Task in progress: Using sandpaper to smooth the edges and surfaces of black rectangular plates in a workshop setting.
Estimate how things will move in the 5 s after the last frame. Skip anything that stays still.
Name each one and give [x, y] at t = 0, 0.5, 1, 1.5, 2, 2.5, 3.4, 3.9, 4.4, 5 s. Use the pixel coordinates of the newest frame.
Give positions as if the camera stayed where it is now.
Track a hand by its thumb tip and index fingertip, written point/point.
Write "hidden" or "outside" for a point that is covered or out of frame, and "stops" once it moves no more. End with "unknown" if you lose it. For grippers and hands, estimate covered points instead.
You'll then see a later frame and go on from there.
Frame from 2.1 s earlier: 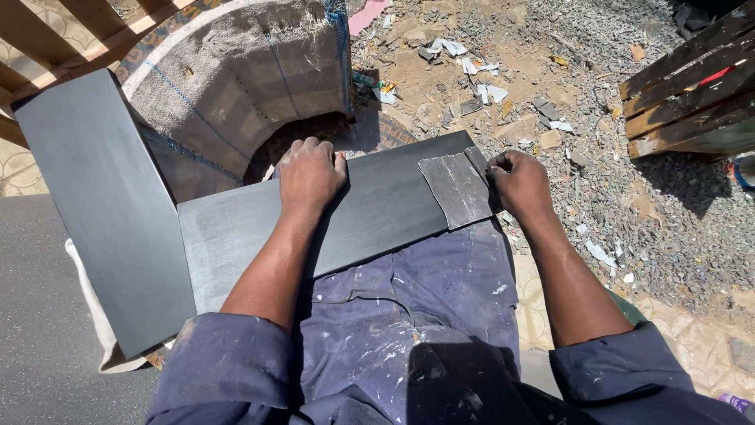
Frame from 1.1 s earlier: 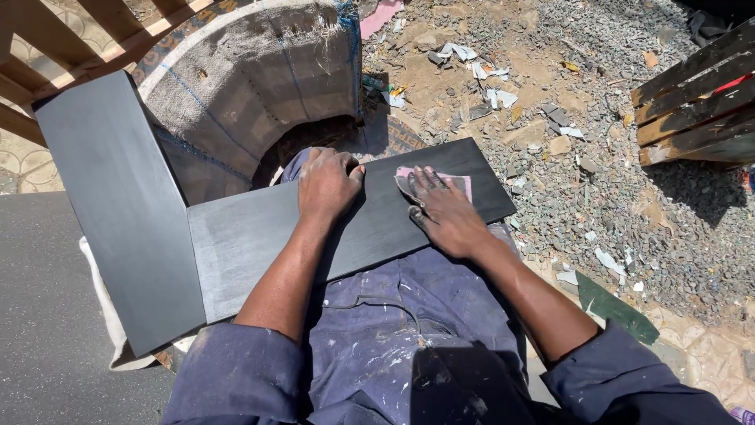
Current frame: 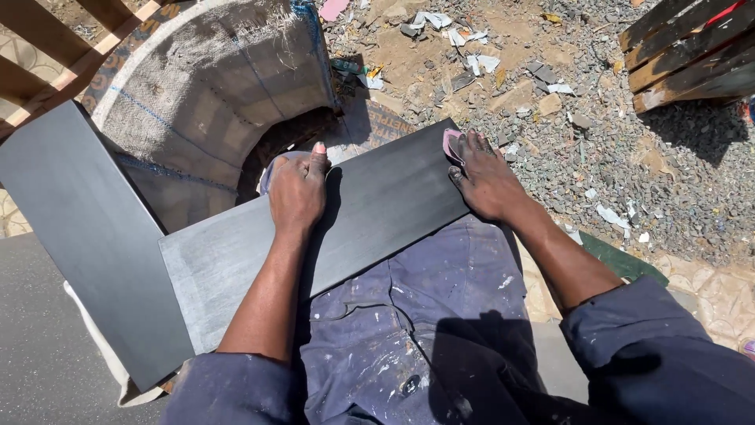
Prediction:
black rectangular plate: [330, 230] [341, 227] [348, 223] [354, 223] [351, 219] [341, 221] [344, 227] [332, 229] [330, 224] [324, 222]
grey and pink sandpaper: [465, 151] [363, 189] [399, 169] [447, 143] [445, 167] [368, 211] [420, 164] [462, 145] [478, 149] [474, 151]
left hand: [321, 148]/[328, 175] [312, 144]/[320, 148] [329, 141]/[332, 169] [327, 136]/[330, 165] [325, 132]/[332, 150] [315, 140]/[331, 148] [295, 139]/[315, 135] [274, 138]/[295, 129] [399, 209]/[369, 166] [333, 277]/[346, 240]
right hand: [461, 177]/[461, 141] [347, 228]/[337, 201] [386, 207]/[367, 173] [435, 164]/[422, 139] [419, 196]/[416, 158] [358, 261]/[325, 226] [393, 192]/[390, 151] [430, 156]/[427, 124] [482, 168]/[480, 136] [473, 169]/[478, 141]

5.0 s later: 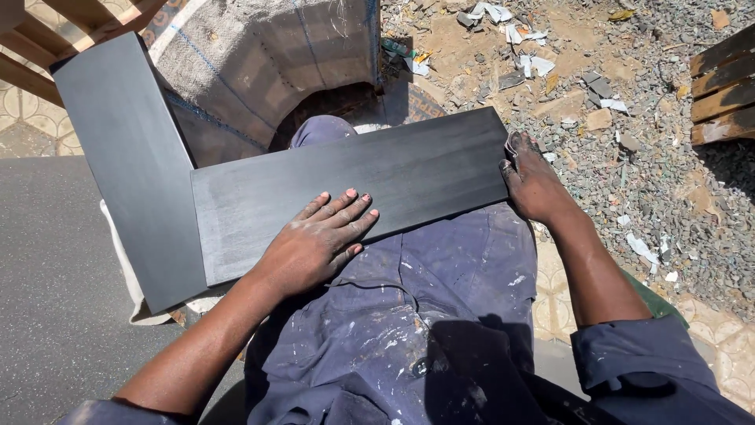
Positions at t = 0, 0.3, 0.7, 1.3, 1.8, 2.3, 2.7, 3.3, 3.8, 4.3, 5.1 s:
black rectangular plate: [354, 195] [355, 194] [356, 206] [361, 202] [344, 194] [382, 199] [369, 199] [368, 194] [365, 197] [378, 200] [354, 195]
grey and pink sandpaper: [513, 151] [508, 145] [491, 145] [515, 162] [500, 182] [485, 167] [560, 132] [539, 150] [528, 154] [548, 149] [556, 123]
left hand: [356, 247]/[375, 213] [331, 188]/[295, 155] [332, 172]/[317, 155] [401, 243]/[397, 190] [398, 197]/[399, 189] [415, 183]/[408, 183] [401, 183]/[396, 182] [405, 175]/[400, 176] [423, 168]/[418, 172] [437, 167]/[438, 175] [412, 173]/[404, 172]
right hand: [509, 169]/[519, 142] [506, 166]/[509, 135] [451, 163]/[450, 128] [485, 175]/[486, 147] [473, 212]/[468, 157] [482, 206]/[452, 149] [545, 168]/[524, 113] [525, 145]/[540, 134] [520, 137]/[537, 140] [539, 138]/[542, 130] [554, 164]/[547, 132]

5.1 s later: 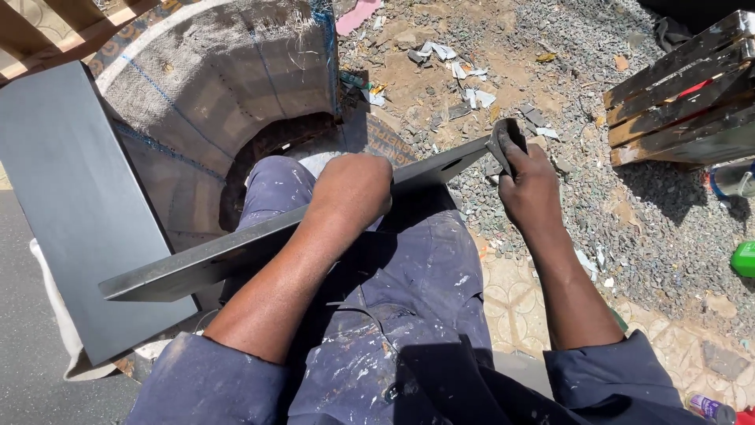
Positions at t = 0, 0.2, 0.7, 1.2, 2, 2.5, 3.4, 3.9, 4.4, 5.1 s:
black rectangular plate: [321, 215] [318, 221] [320, 222] [329, 220] [329, 227] [334, 225] [331, 223] [326, 227] stops
grey and pink sandpaper: [507, 144] [445, 177] [465, 174] [517, 171] [467, 189] [518, 160] [518, 161] [512, 160] [480, 176] [485, 174]
left hand: [378, 192]/[370, 192] [383, 191]/[374, 193] [383, 194]/[377, 195] [385, 198]/[379, 196] [389, 197]/[383, 200] [387, 196]/[383, 203] [389, 200]/[383, 201] stops
right hand: [508, 181]/[500, 152] [458, 214]/[439, 175] [483, 199]/[462, 181] [543, 143]/[531, 175] [452, 168]/[475, 165] [514, 147]/[536, 146] [516, 151]/[538, 148] [509, 140]/[532, 151] [481, 159]/[488, 156] [478, 152]/[505, 154]

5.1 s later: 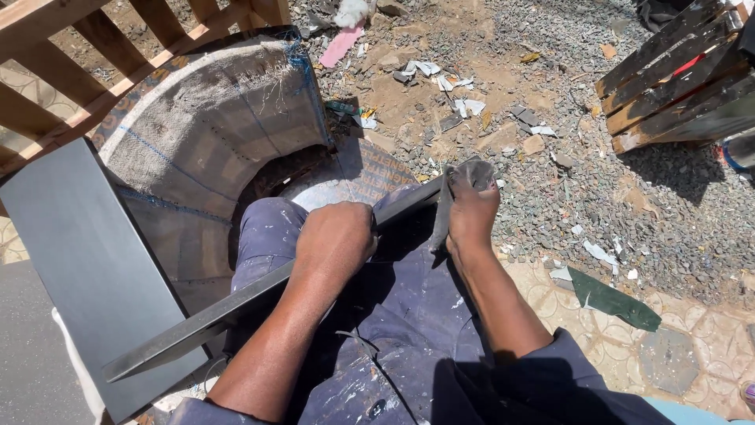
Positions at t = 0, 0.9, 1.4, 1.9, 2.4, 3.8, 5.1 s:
black rectangular plate: [301, 267] [306, 264] [306, 262] [305, 260] [305, 263] [338, 244] [335, 242]
grey and pink sandpaper: [460, 192] [529, 170] [445, 200] [429, 218] [470, 216] [413, 249] [367, 245]
left hand: [363, 237]/[355, 233] [365, 238]/[360, 231] [362, 233]/[360, 226] [364, 238]/[355, 233] [367, 235]/[356, 233] [307, 256]/[294, 254] [304, 244]/[313, 249]
right hand: [448, 173]/[479, 170] [529, 166]/[570, 151] [423, 231]/[428, 198] [400, 250]/[405, 214] [464, 223]/[454, 212] [418, 252]/[410, 242] [364, 267]/[338, 237]

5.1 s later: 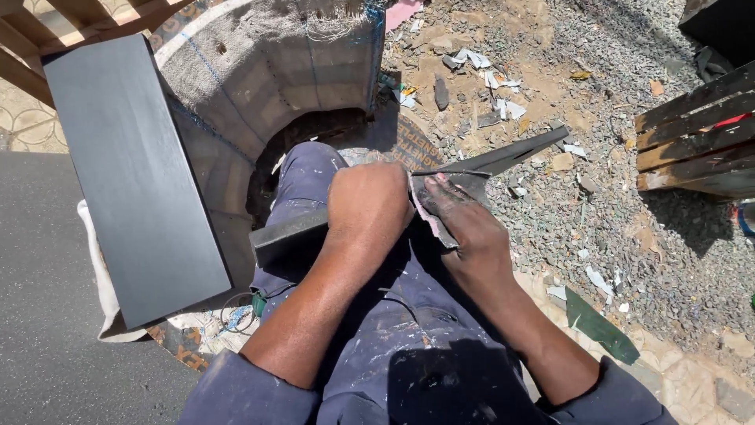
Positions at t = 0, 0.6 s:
grey and pink sandpaper: [448, 201] [543, 178]
left hand: [386, 187]/[389, 194] [400, 202]/[399, 209]
right hand: [436, 222]/[424, 186] [525, 160]/[550, 166]

